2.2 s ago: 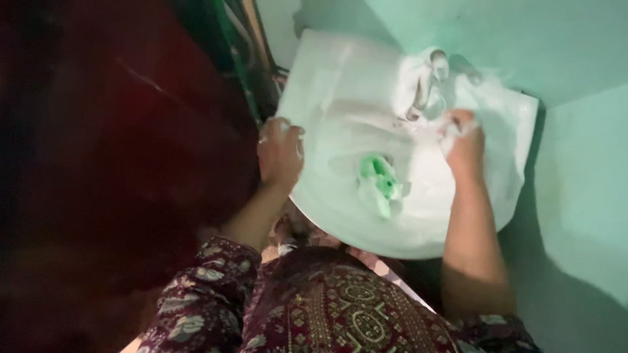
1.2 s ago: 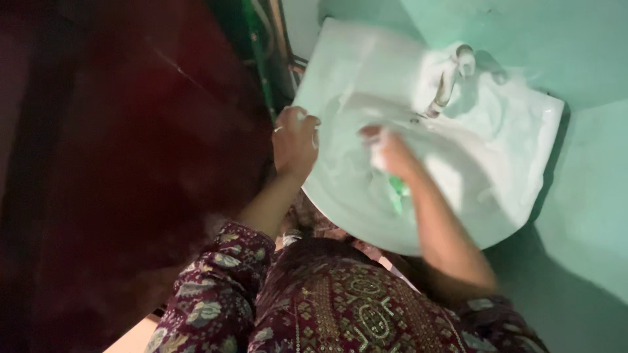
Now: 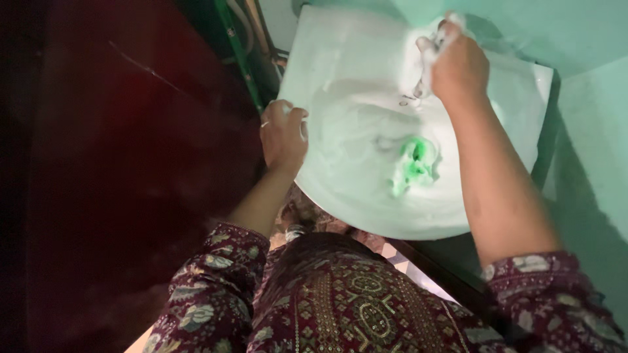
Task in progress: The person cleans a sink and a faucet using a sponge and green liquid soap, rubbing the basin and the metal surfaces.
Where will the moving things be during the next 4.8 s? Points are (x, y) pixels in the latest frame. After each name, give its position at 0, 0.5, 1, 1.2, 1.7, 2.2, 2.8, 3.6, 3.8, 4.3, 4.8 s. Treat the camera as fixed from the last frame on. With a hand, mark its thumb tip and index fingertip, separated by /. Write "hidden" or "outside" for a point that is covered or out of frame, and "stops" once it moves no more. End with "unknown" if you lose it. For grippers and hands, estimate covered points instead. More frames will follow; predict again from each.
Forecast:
green soapy scrubbing sponge: (414, 162) (414, 162) (325, 142) (400, 131) (371, 154) (322, 149) (330, 157) (391, 122) (430, 136) (380, 97) (492, 104)
left hand: (304, 123)/(305, 114) (305, 123)/(305, 114) (303, 120)/(303, 111) (301, 120)/(302, 111) (297, 116)/(297, 109) (295, 118)/(297, 109) (295, 116)/(295, 107) (299, 114)/(299, 106) (297, 115)/(298, 108) (298, 111)/(299, 104) (300, 111)/(297, 102)
right hand: (426, 39)/(450, 23) (429, 51)/(453, 34) (347, 173)/(342, 164) (381, 152)/(381, 147) (374, 175)/(360, 162) (349, 174)/(337, 161) (348, 190)/(333, 167) (393, 124)/(396, 119) (427, 146)/(431, 133) (382, 123)/(380, 106) (487, 102)/(507, 90)

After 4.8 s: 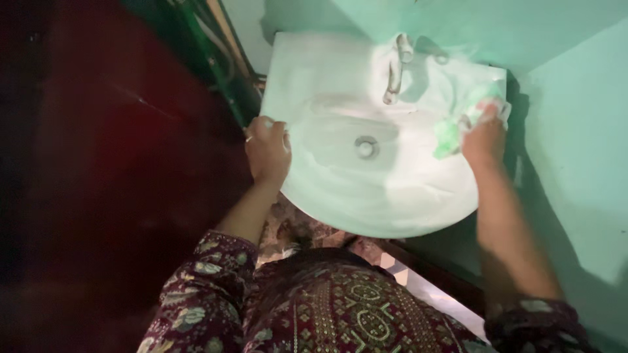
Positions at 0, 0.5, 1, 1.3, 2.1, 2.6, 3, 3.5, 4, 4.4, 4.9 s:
green soapy scrubbing sponge: (464, 120) (431, 88) (469, 118) (434, 153) (417, 155) (367, 169) (303, 149) (310, 156) (311, 149) (391, 161) (402, 167)
left hand: (287, 135)/(283, 126) (291, 141)/(274, 106) (286, 141)/(268, 113) (281, 140)/(263, 115) (279, 144)/(266, 119) (278, 142)/(266, 119) (279, 142)/(269, 119) (278, 139)/(267, 116) (278, 137)/(269, 117) (270, 138)/(267, 117) (266, 135)/(263, 117)
right hand: (460, 118)/(478, 106) (429, 114)/(433, 91) (449, 142)/(463, 125) (427, 174)/(425, 163) (402, 176)/(407, 173) (364, 196)/(364, 181) (342, 175)/(345, 172) (311, 176)/(314, 162) (318, 172)/(318, 170) (361, 171)/(364, 171) (397, 177)/(398, 175)

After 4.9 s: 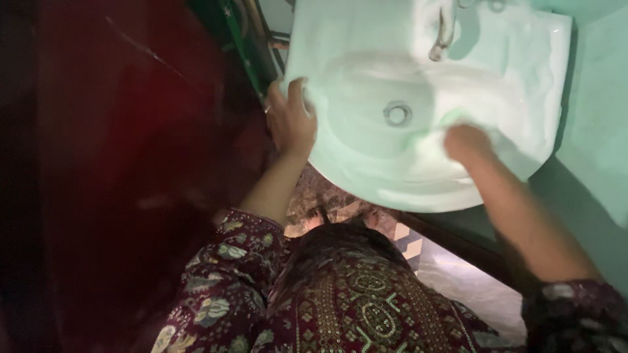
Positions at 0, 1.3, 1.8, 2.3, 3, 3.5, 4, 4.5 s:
green soapy scrubbing sponge: (444, 131) (444, 137) (351, 146) (487, 109) (388, 131) (351, 121) (396, 96) (320, 106)
left hand: (301, 98)/(300, 78) (301, 101)/(299, 80) (304, 96)/(301, 76) (302, 98)/(299, 80) (312, 107)/(308, 92) (294, 99)/(259, 68) (293, 103)/(259, 71) (289, 101)/(259, 71)
right hand: (438, 143)/(439, 141) (420, 163)/(423, 153) (347, 160)/(346, 137) (477, 137)/(468, 122) (401, 129)/(401, 130) (382, 130)/(371, 122) (369, 121)/(369, 112) (336, 122)/(324, 110)

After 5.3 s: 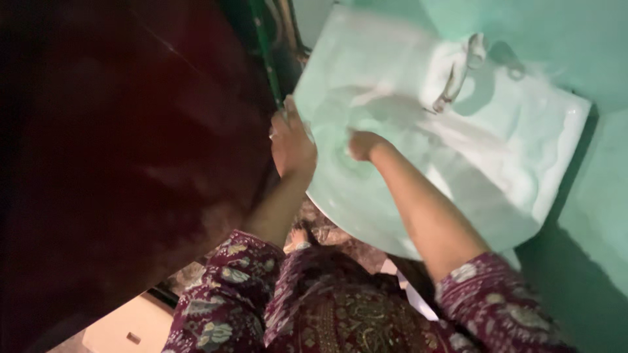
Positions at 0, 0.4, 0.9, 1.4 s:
green soapy scrubbing sponge: (350, 147) (333, 129) (438, 165) (433, 141)
right hand: (352, 141)/(351, 122) (339, 142)/(340, 120) (426, 165)/(430, 156) (421, 160)/(423, 141)

